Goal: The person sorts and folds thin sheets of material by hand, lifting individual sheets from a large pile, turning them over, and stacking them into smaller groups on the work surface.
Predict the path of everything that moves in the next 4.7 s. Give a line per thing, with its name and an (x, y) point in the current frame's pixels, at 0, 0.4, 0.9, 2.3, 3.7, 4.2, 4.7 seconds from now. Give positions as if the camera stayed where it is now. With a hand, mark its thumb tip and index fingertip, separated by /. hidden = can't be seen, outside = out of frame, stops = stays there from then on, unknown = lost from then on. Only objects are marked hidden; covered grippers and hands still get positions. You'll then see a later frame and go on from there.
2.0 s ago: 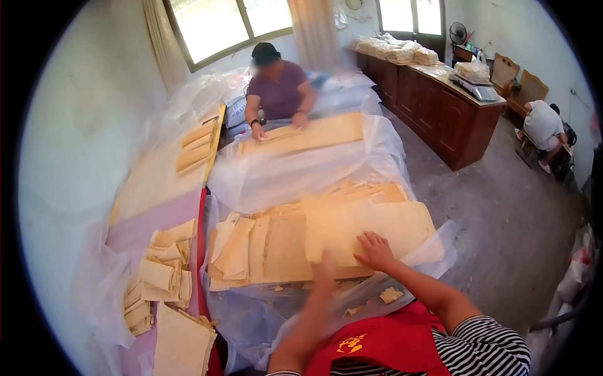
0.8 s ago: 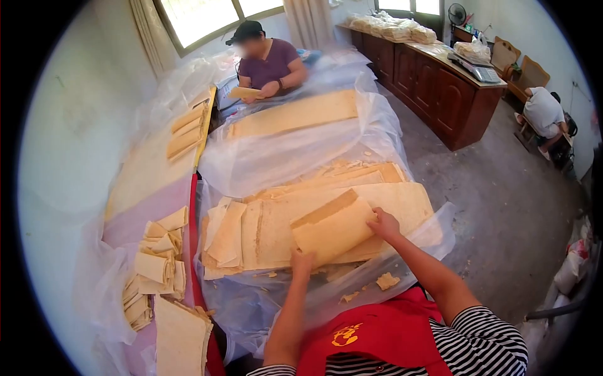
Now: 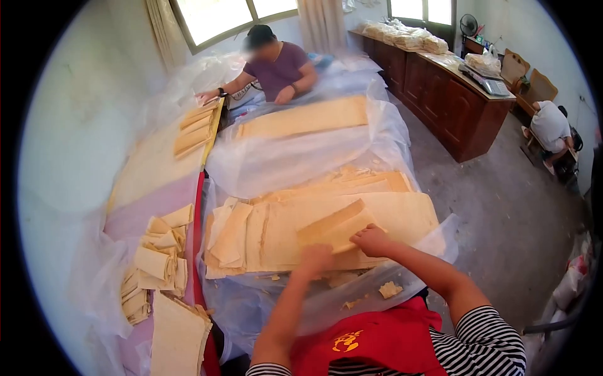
thin yellow sheet: (336, 230) (338, 231) (337, 229) (151, 261) stops
thin yellow sheet with holes: hidden hidden hidden (302, 235) (337, 259) (337, 259) (344, 233)
left hand: (328, 258)/(328, 252) (316, 236)/(316, 233) (345, 240)/(337, 221) (206, 267)/(205, 261) unknown
right hand: (359, 251)/(350, 239) (368, 224)/(367, 217) (365, 220)/(373, 210) (304, 233)/(299, 223) (349, 266)/(345, 257) unknown

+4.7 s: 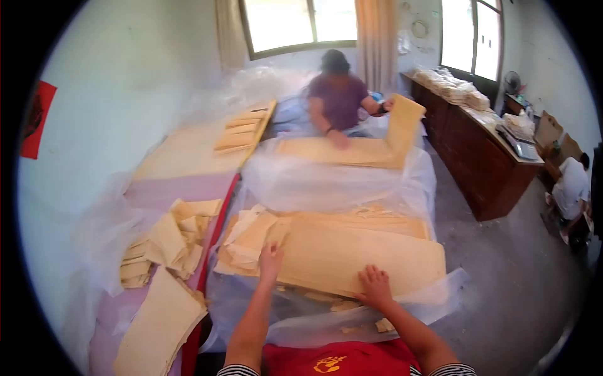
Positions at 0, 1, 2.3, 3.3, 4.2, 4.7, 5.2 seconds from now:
thin yellow sheet with holes: (358, 261) (361, 260) (361, 224) (458, 213) (503, 211) (521, 201) (551, 195)
left hand: (282, 249)/(274, 240) (280, 269)/(274, 265) (316, 269)/(314, 255) (360, 271)/(357, 250) (356, 270)/(348, 250) stops
right hand: (356, 294)/(362, 273) (361, 292)/(362, 276) (388, 230)/(382, 227) (507, 188)/(504, 184) (569, 170)/(566, 168) (592, 154)/(589, 153) unknown

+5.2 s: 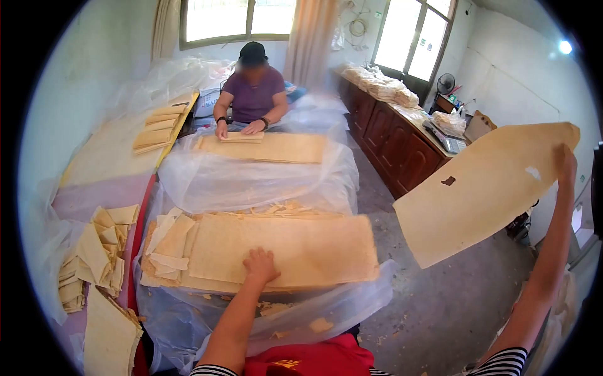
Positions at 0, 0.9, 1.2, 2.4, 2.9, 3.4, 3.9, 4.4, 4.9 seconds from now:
thin yellow sheet with holes: (485, 188) (276, 267) (271, 262) (264, 257) (278, 265) (273, 264) (272, 268) stops
left hand: (278, 273)/(269, 253) (231, 280)/(239, 274) (223, 275)/(227, 272) (220, 253)/(212, 247) (295, 303)/(296, 283) (292, 306)/(287, 281) (262, 262)/(256, 244) (265, 266)/(258, 247) (275, 308)/(278, 294)
right hand: (562, 144)/(556, 144) (217, 296)/(207, 281) (231, 375)/(216, 375) (320, 291)/(316, 291) (309, 297)/(301, 298) (314, 293)/(310, 293) (311, 299)/(308, 297) (307, 295)/(304, 293) (296, 307)/(291, 302)

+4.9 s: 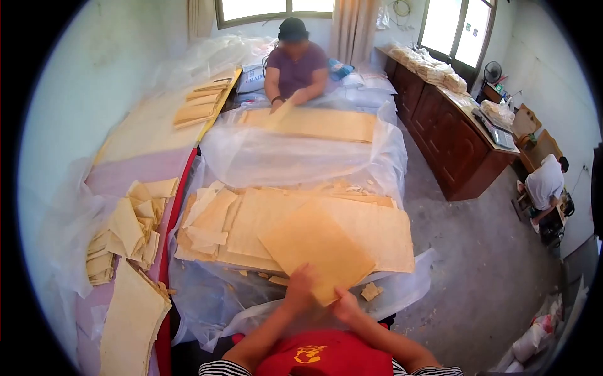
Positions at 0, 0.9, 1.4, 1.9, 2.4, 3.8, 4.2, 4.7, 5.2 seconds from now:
thin yellow sheet with holes: (317, 250) (304, 249) (327, 249) (342, 239) (330, 241) (306, 246) (302, 246) (298, 251) (300, 241)
left hand: (313, 290)/(319, 276) (303, 276)/(304, 269) (351, 272)/(349, 266) (319, 266)/(325, 253) (297, 255)/(305, 249) (296, 269)/(299, 266) (303, 284)/(301, 267) (276, 264)/(278, 260) (270, 242)/(267, 239)
right hand: (333, 290)/(328, 284) (338, 281)/(348, 263) (347, 275)/(350, 266) (351, 272)/(352, 265) (367, 269)/(359, 266) (324, 276)/(311, 255) (316, 273)/(308, 253) (329, 260)/(325, 251) (329, 236)/(332, 232)

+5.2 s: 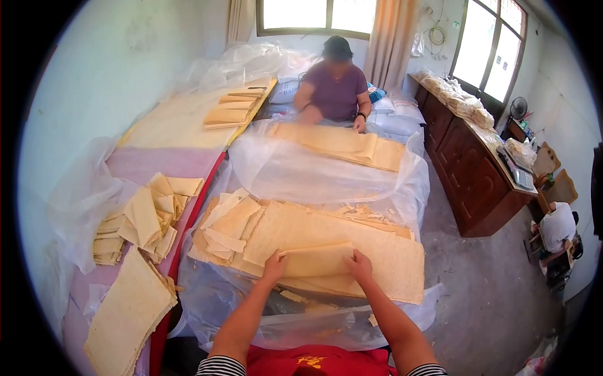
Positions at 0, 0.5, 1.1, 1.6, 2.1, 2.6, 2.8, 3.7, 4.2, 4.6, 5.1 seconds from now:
thin yellow sheet with holes: (317, 260) (319, 258) (318, 255) (313, 265) (304, 276) (160, 215) (123, 193) (139, 214) stops
left hand: (287, 257)/(284, 253) (318, 274)/(319, 256) (304, 272)/(303, 259) (305, 260)/(301, 249) (301, 283)/(299, 268) (162, 236)/(151, 222) (124, 208)/(121, 197) (228, 246)/(230, 240) (221, 213)/(218, 212) (239, 232)/(222, 205) (236, 232)/(222, 204)
right hand: (346, 259)/(349, 256) (345, 257)/(354, 253) (332, 266)/(333, 255) (324, 285)/(321, 280) (320, 285)/(316, 278) (293, 282)/(290, 278) (293, 289)/(291, 287) (325, 288)/(325, 286) (330, 290)/(329, 288) stops

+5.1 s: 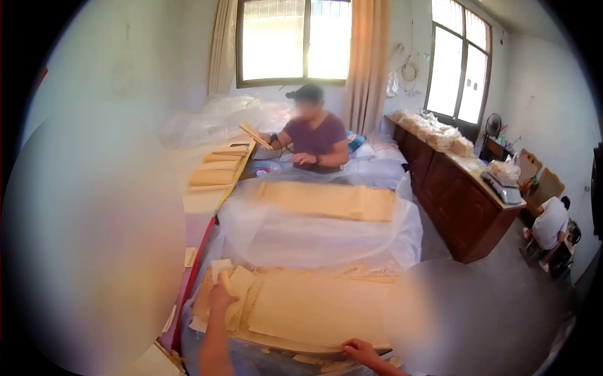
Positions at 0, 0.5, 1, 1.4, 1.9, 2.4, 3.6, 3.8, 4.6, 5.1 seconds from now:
narrow yellow sheet scrap: (236, 293) (239, 290) (346, 352) (346, 364) (343, 374) (363, 322) (342, 324) (335, 318) (329, 323) (329, 323)
long thin yellow sheet: (330, 308) (330, 308) (330, 308) (330, 308) (330, 308) (330, 308) (327, 316) (323, 315) (315, 315) (317, 309)
left hand: (237, 301)/(219, 274) (234, 295)/(213, 270) (335, 357)/(327, 332) (345, 370)/(333, 345) (346, 369)/(337, 342) (262, 324)/(251, 311) (236, 344)/(233, 340) (239, 342)/(239, 342) (246, 336)/(245, 335) (248, 338)/(246, 336)
right hand: (345, 348)/(343, 347) (344, 344)/(344, 341) (355, 339)/(348, 337) (348, 351)/(342, 349) (341, 364)/(340, 357) (366, 317)/(368, 307) (345, 316)/(351, 306) (340, 312)/(349, 299) (252, 336)/(253, 333) (292, 312)/(294, 310)

